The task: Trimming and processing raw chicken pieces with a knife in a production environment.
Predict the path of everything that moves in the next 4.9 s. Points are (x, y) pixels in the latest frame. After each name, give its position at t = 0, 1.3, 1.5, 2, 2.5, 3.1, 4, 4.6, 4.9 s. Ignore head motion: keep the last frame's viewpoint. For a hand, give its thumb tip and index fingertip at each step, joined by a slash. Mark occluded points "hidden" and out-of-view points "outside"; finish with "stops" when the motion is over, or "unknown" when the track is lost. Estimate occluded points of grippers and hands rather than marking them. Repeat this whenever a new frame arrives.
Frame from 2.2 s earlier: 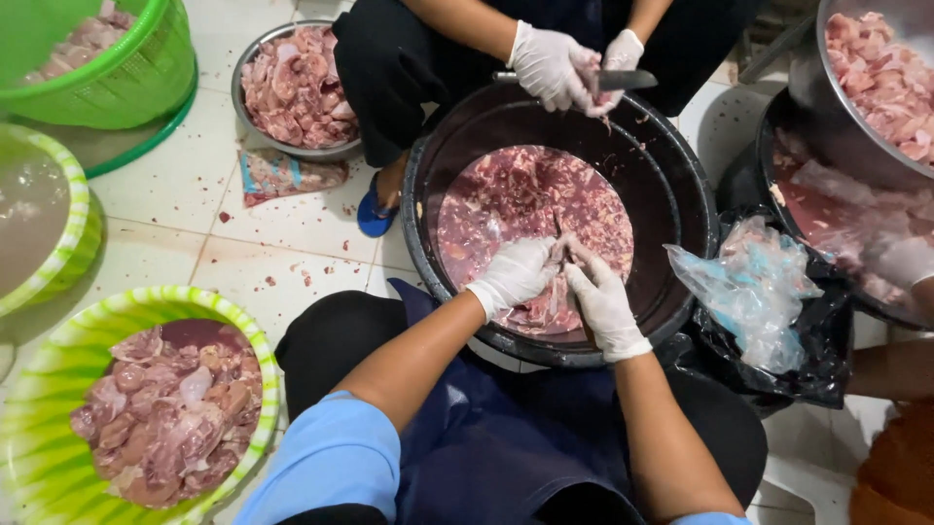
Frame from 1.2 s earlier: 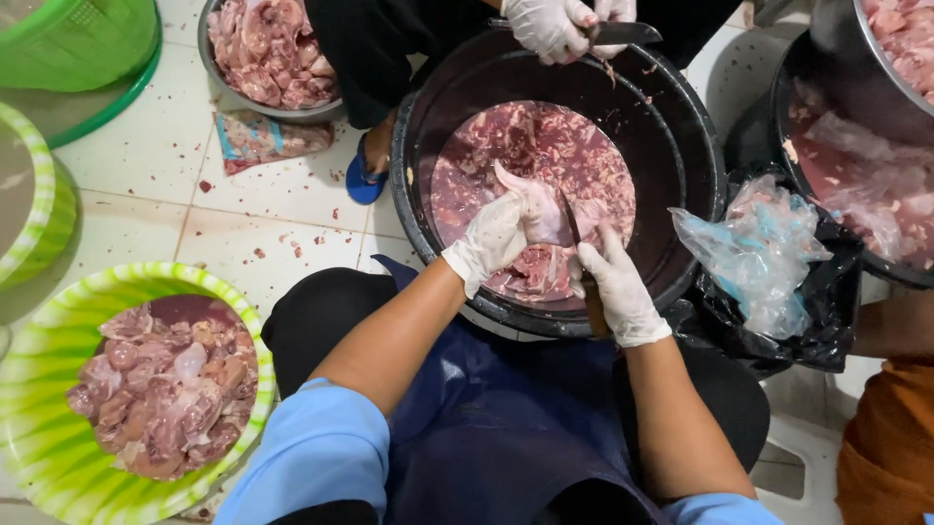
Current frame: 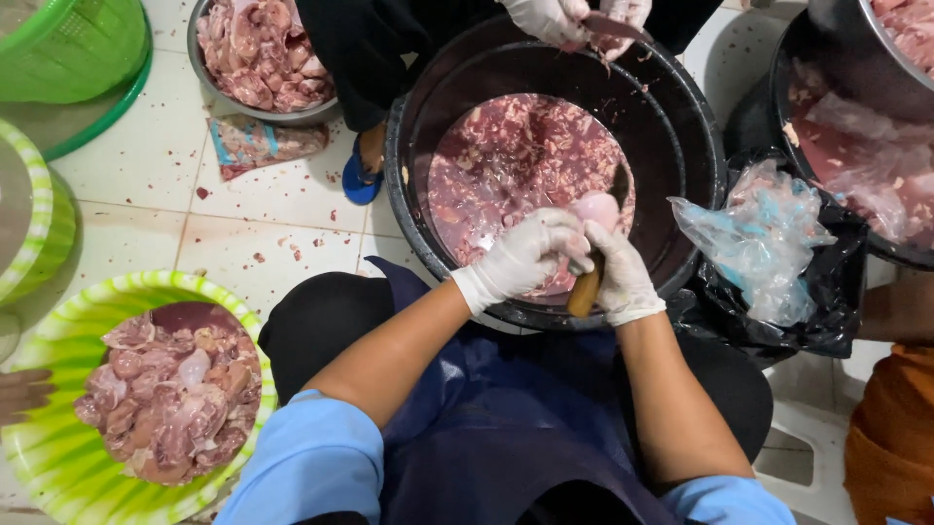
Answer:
wooden-handled knife: (603, 244) (642, 252) (635, 243) (723, 267) (695, 239) (672, 236) (803, 246) (790, 248) (786, 249)
raw chicken leg with pale skin: (591, 219) (593, 240) (585, 240) (375, 162) (130, 388) hidden hidden hidden hidden
left hand: (572, 260)/(596, 238) (562, 238)/(566, 216) (573, 227)/(570, 209) (350, 146)/(387, 153) (145, 374)/(155, 361) (420, 210)/(415, 198) (535, 283)/(554, 274) (547, 272)/(549, 252) (549, 256)/(544, 240)
right hand: (586, 219)/(588, 230) (605, 239)/(626, 208) (598, 243)/(619, 214) (708, 205)/(723, 216) (703, 216)/(691, 227) (708, 215)/(658, 204) (834, 240)/(791, 216) (814, 241)/(775, 215) (803, 240)/(769, 218)

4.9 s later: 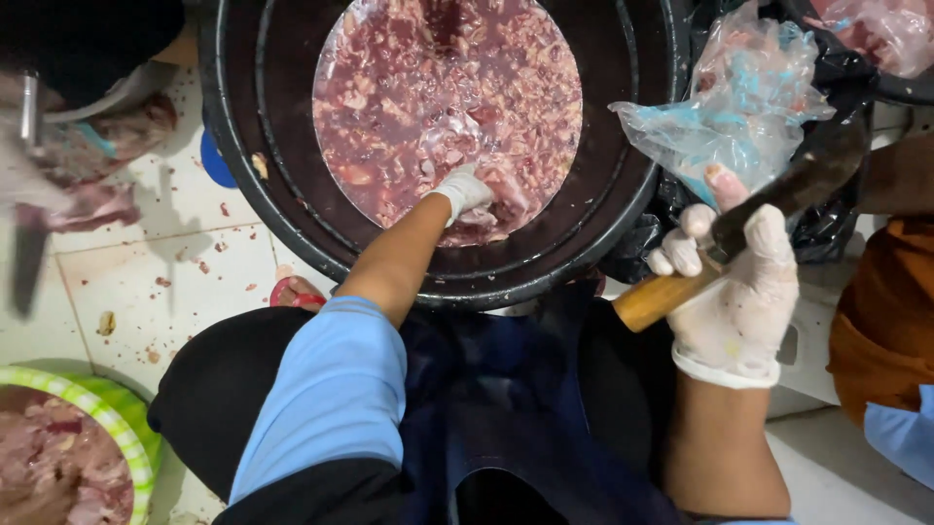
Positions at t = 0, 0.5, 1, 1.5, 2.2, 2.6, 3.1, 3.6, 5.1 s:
wooden-handled knife: (741, 229) (677, 223) (515, 242) (520, 263) (505, 267) (510, 259) (447, 287) (458, 254) (466, 249)
raw pink chicken piece: (493, 197) (467, 209) (467, 199) (449, 247) (450, 248) (458, 230) (433, 238) (444, 227) (434, 231)
left hand: (485, 197)/(478, 173) (474, 205)/(476, 178) (453, 189)/(460, 139) (430, 262)/(422, 204) (452, 261)/(427, 215) (462, 240)/(438, 194) (454, 250)/(433, 200) (450, 247)/(435, 208) (436, 240)/(418, 223)
right hand: (764, 219)/(718, 177) (663, 182)/(649, 180) (484, 216)/(490, 186) (465, 289)/(481, 212) (451, 289)/(477, 200) (454, 287)/(482, 210) (455, 294)/(449, 217) (459, 264)/(456, 209) (470, 269)/(458, 214)

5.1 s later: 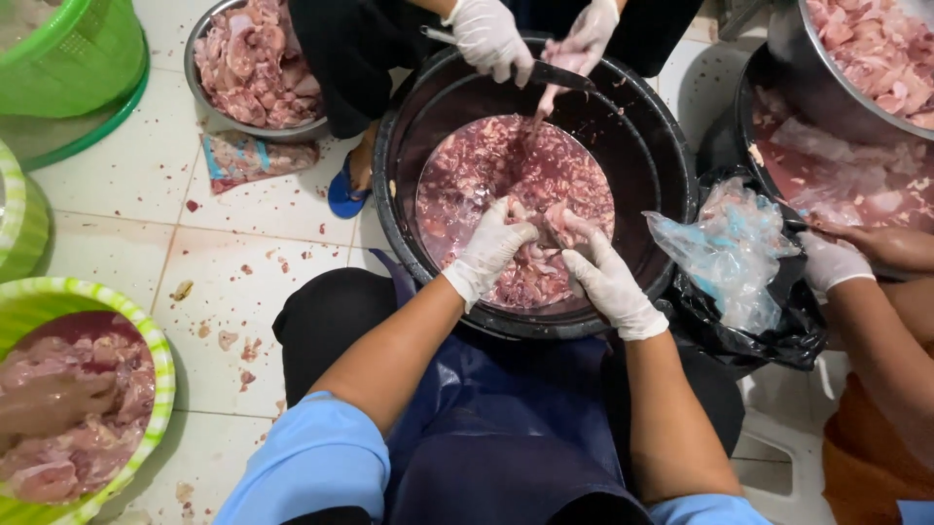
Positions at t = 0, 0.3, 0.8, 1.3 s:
wooden-handled knife: (563, 241) (563, 234) (653, 214) (589, 243)
raw pink chicken piece: (541, 227) (544, 234) (531, 209) (531, 210)
left hand: (537, 238)/(527, 225) (553, 248)/(535, 230) (524, 237)/(504, 216) (520, 234)/(502, 214)
right hand: (564, 254)/(564, 217) (569, 234)/(574, 213) (654, 195)/(645, 199) (591, 217)/(585, 219)

